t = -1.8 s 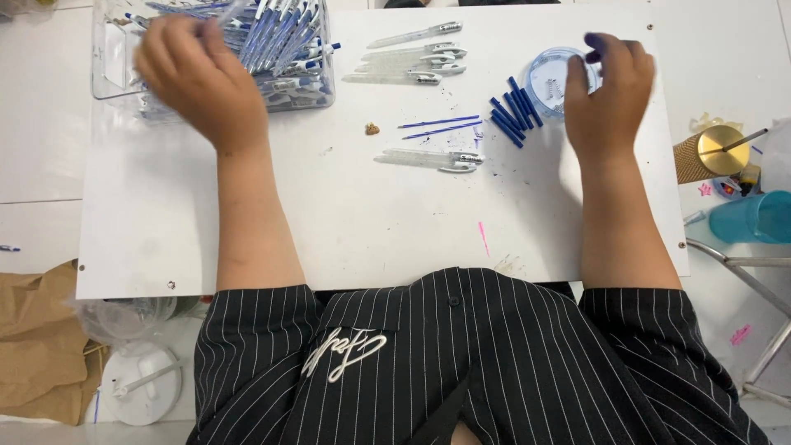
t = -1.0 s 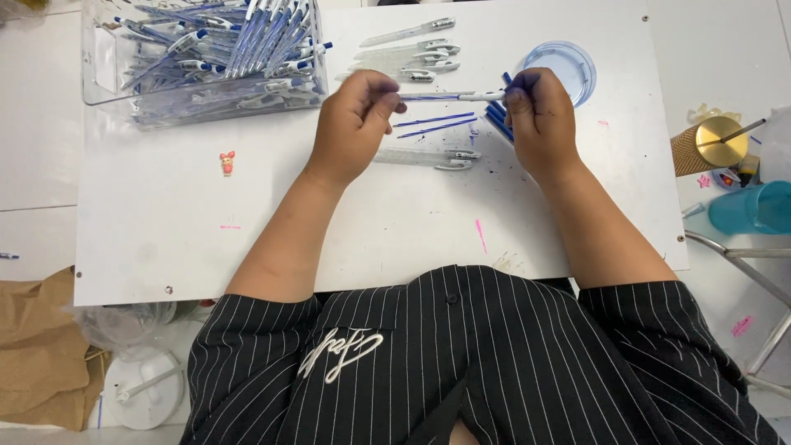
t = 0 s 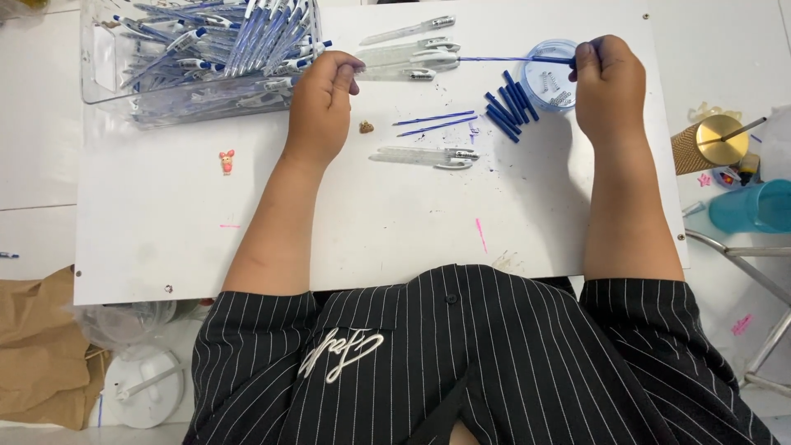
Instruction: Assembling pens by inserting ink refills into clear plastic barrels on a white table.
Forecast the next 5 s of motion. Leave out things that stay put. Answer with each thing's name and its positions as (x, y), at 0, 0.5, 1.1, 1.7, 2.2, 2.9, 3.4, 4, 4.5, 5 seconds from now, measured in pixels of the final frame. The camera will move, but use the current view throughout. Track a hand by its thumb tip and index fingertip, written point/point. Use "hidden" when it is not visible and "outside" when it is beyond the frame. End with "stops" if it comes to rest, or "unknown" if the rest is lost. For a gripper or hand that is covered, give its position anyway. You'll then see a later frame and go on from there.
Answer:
clear pen barrel: (408, 62) (401, 43) (433, 79) (445, 87) (438, 90) (445, 96) (441, 103) (465, 106) (442, 144) (429, 144)
blue ink refill: (501, 58) (474, 80) (430, 108) (423, 119) (409, 131) stops
blue pen plunger tube: (552, 59) (529, 76) (491, 95) (469, 109) (509, 88) hidden hidden hidden hidden hidden
left hand: (347, 69)/(362, 68) (341, 64)/(358, 58) (387, 90)/(386, 87) (397, 94)/(398, 91) (393, 102)/(397, 97) (399, 95)/(406, 86) (403, 103)/(413, 95) (419, 129)/(431, 116) (404, 144)/(413, 137) (361, 79)/(362, 88)
right hand: (584, 48)/(577, 56) (557, 61)/(549, 67) (520, 79)/(515, 88) (496, 92)/(494, 102) (535, 80)/(538, 90) (503, 95)/(486, 90) (493, 104)/(481, 98) (527, 78)/(521, 82) (575, 56)/(578, 54) (576, 63)/(578, 65)

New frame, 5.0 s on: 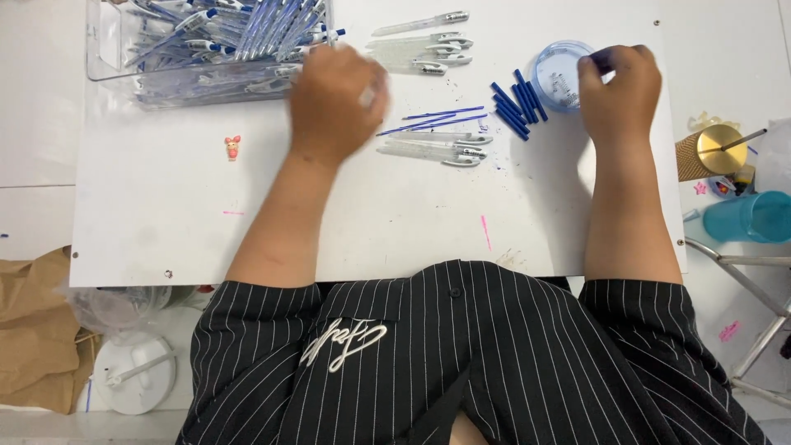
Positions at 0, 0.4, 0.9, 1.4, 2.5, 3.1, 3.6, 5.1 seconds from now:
clear pen barrel: hidden hidden (287, 24) (469, 79) (436, 46) (433, 45) (442, 69) (458, 89)
blue ink refill: hidden hidden hidden (448, 81) (519, 43) (518, 36) (504, 72) (466, 125)
blue pen plunger tube: hidden hidden hidden (510, 77) (588, 47) (512, 85) hidden hidden
left hand: (374, 67)/(374, 76) (241, 39)/(228, 60) (295, 22)/(300, 10) (414, 86)/(409, 88) (369, 56)/(374, 55) (369, 56)/(374, 57) (384, 67)/(385, 69) (413, 88)/(415, 80)
right hand: (590, 61)/(591, 64) (589, 65)/(594, 67) (555, 61)/(561, 44) (533, 78)/(542, 72) (622, 45)/(606, 48) (543, 85)/(544, 83) (543, 73)/(541, 65) (518, 85)/(505, 82)

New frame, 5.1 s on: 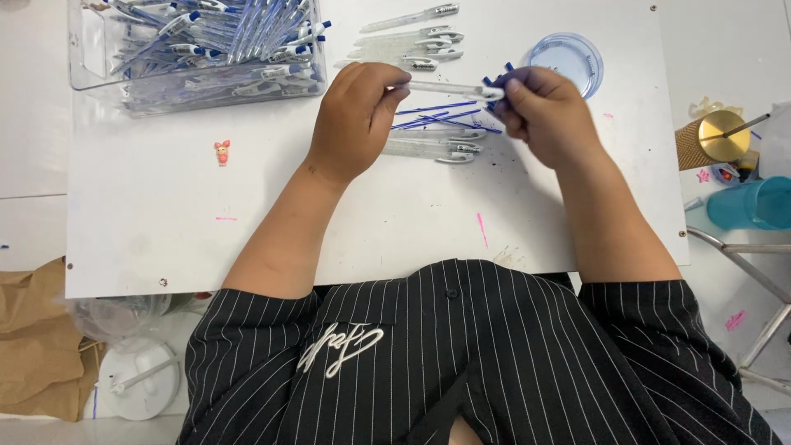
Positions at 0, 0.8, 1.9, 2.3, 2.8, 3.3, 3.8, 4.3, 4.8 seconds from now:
clear pen barrel: (450, 89) (437, 134) stops
clear pen barrel: hidden hidden (278, 25) (447, 78) (453, 83) (421, 55) (435, 78) (412, 55) (425, 43)
blue ink refill: hidden hidden hidden (437, 79) (441, 84) (443, 52) (448, 79) (499, 63) (475, 75)
blue pen plunger tube: hidden hidden hidden (487, 76) (505, 81) (506, 75) hidden hidden hidden
left hand: (404, 89)/(406, 81) (398, 152)/(400, 139) (284, 22)/(281, 11) (395, 85)/(395, 85) (401, 90)/(401, 90) (371, 69)/(370, 66) (388, 83)/(388, 75) (363, 62)/(363, 59) (366, 62)/(365, 56)
right hand: (511, 83)/(498, 80) (561, 73)/(556, 65) (558, 52)/(559, 41) (516, 78)/(515, 66) (535, 77)/(522, 82) (538, 86)/(534, 76) (509, 92)/(507, 63) (535, 75)/(531, 65) (520, 84)/(516, 77)

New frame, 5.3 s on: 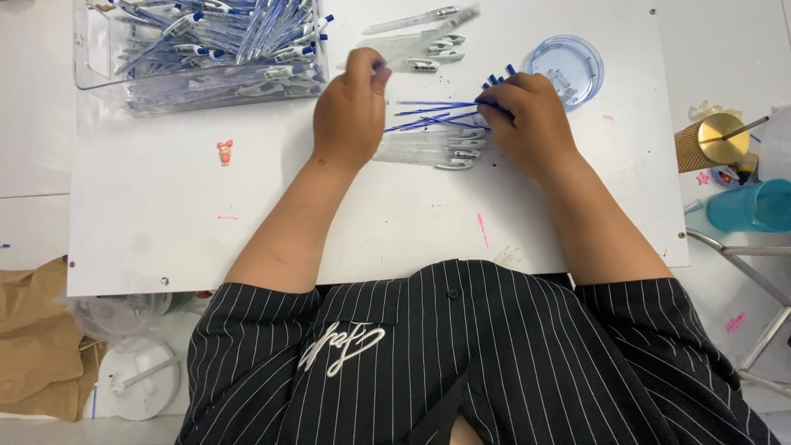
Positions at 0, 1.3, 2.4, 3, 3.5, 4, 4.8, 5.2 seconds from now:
clear pen barrel: (431, 37) (442, 136) stops
clear pen barrel: hidden hidden (223, 35) (452, 71) (457, 87) (419, 46) (406, 25) (413, 32)
blue ink refill: hidden hidden hidden (439, 74) (442, 88) (519, 32) (480, 72) (480, 72)
blue pen plunger tube: hidden hidden hidden (497, 65) (494, 85) (581, 30) (529, 70) hidden
left hand: (384, 70)/(375, 65) (406, 134)/(407, 129) (226, 37)/(219, 39) (397, 83)/(393, 75) (404, 96)/(404, 93) (364, 60)/(361, 49) (351, 51)/(348, 38) (357, 58)/(355, 44)
right hand: (484, 110)/(481, 100) (572, 50)/(574, 45) (589, 51)/(586, 49) (514, 79)/(505, 79) (522, 79)/(509, 87) (623, 26)/(602, 27) (553, 65)/(546, 61) (532, 82)/(537, 73)

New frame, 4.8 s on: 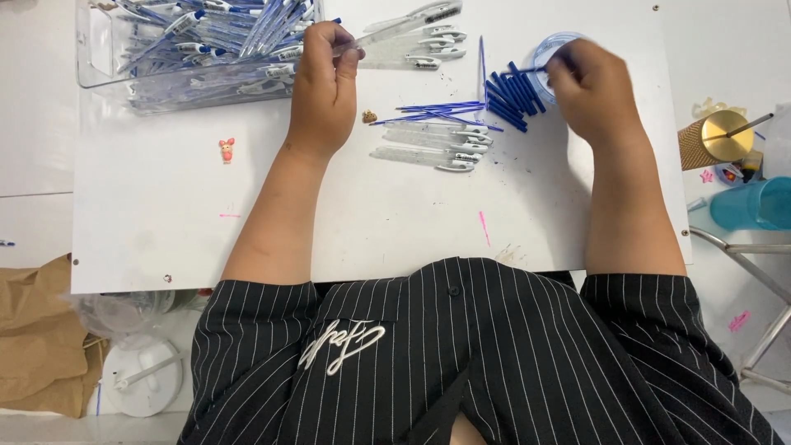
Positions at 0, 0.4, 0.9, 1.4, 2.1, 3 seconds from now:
clear pen barrel: (408, 25) (415, 32) (409, 24) (431, 63) (437, 76) (422, 174)
blue ink refill: (481, 74) (481, 74) (478, 52) (466, 65) (445, 88) (445, 88)
left hand: (353, 51)/(350, 38) (359, 58)/(358, 44) (357, 56)/(354, 41) (377, 65)/(379, 57) (390, 72)/(393, 60) (349, 63)/(350, 58)
right hand: (556, 65)/(549, 60) (535, 82)/(540, 73) (488, 67)/(497, 62) (463, 77)/(461, 81) (488, 64)/(476, 68) (584, 30)/(592, 34)

